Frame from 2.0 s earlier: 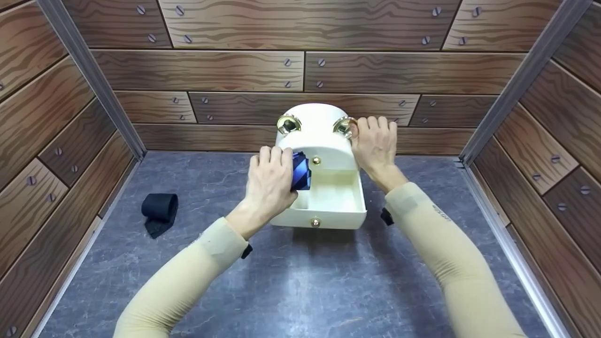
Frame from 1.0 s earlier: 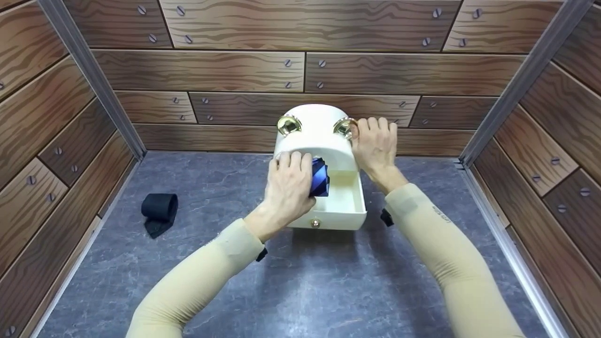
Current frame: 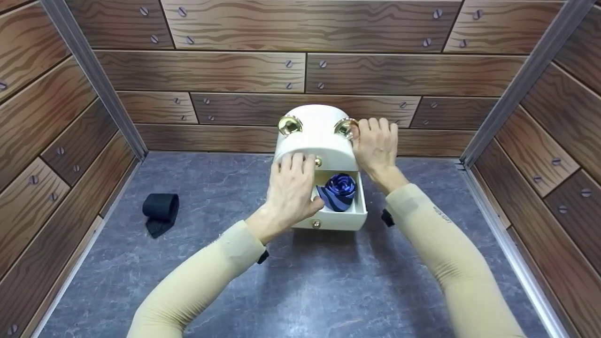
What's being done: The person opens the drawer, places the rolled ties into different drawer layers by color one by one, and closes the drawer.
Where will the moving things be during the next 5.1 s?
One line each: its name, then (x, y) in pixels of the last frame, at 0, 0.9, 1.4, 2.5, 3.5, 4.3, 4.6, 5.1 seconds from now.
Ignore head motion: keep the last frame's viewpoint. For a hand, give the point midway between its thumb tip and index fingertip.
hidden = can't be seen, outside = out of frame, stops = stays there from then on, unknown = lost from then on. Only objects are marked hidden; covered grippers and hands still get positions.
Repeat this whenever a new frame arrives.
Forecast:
left hand: (323, 183) (334, 192) (335, 198) (338, 207) (339, 225) (335, 228) (334, 227) (333, 224)

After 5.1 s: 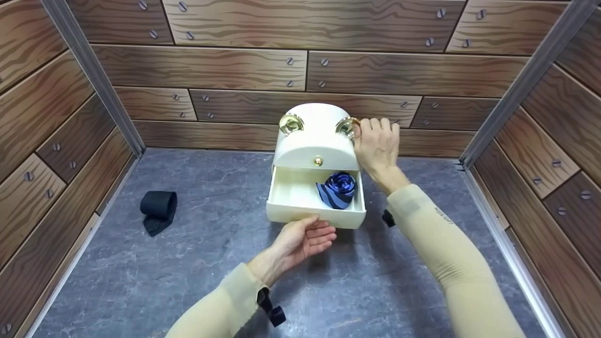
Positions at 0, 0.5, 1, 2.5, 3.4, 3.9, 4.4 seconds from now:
white rectangular drawer with gold knob: (316, 207) (318, 203) (318, 198) (317, 180) stops
left hand: (333, 223) (334, 218) (335, 211) (334, 191) (334, 186) (333, 189) (332, 197)

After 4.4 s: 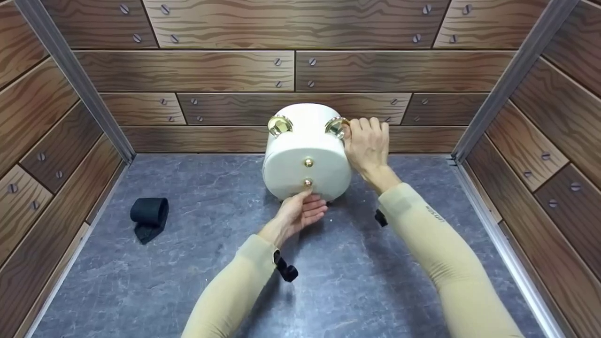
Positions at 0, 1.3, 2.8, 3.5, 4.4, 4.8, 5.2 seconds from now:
white curved drawer with gold knob: hidden (314, 197) (308, 200) (308, 204) (308, 211) (308, 214) (308, 217)
left hand: (325, 197) (321, 203) (322, 212) (322, 221) (321, 232) (322, 236) (322, 241)

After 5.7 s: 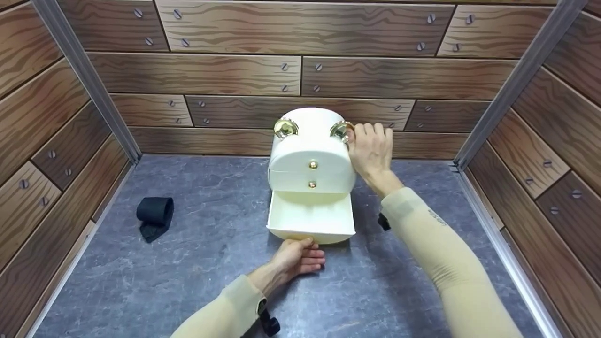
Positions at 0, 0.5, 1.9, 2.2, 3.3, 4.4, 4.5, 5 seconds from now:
left hand: (325, 246) (325, 248) (304, 255) (298, 258) (267, 240) (241, 228) (239, 228) (219, 228)

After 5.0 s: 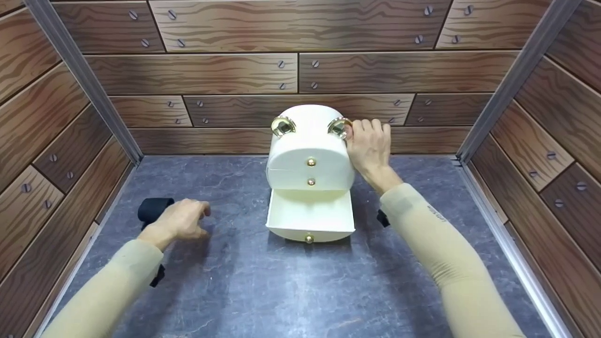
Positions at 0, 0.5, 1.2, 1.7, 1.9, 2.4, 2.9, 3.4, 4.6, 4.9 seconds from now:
dark navy rolled tie: (152, 208) (152, 208) (152, 208) (152, 208) (152, 208) (155, 211) (156, 215) (154, 223) (157, 234) (157, 236)
left hand: (219, 228) (197, 224) (169, 217) (163, 210) (161, 208) (161, 212) (167, 216) (164, 228) (169, 245) (172, 244)

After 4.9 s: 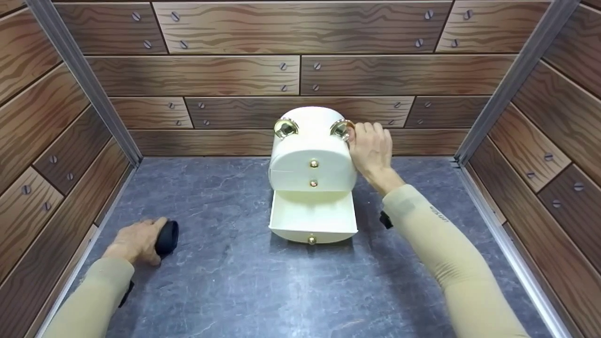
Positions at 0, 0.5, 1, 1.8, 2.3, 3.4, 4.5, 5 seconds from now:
dark navy rolled tie: (167, 237) (172, 233) (178, 220) (201, 203) (219, 196) (264, 194) (302, 194) (316, 199)
left hand: (174, 246) (181, 242) (186, 227) (210, 210) (225, 203) (267, 200) (304, 201) (317, 206)

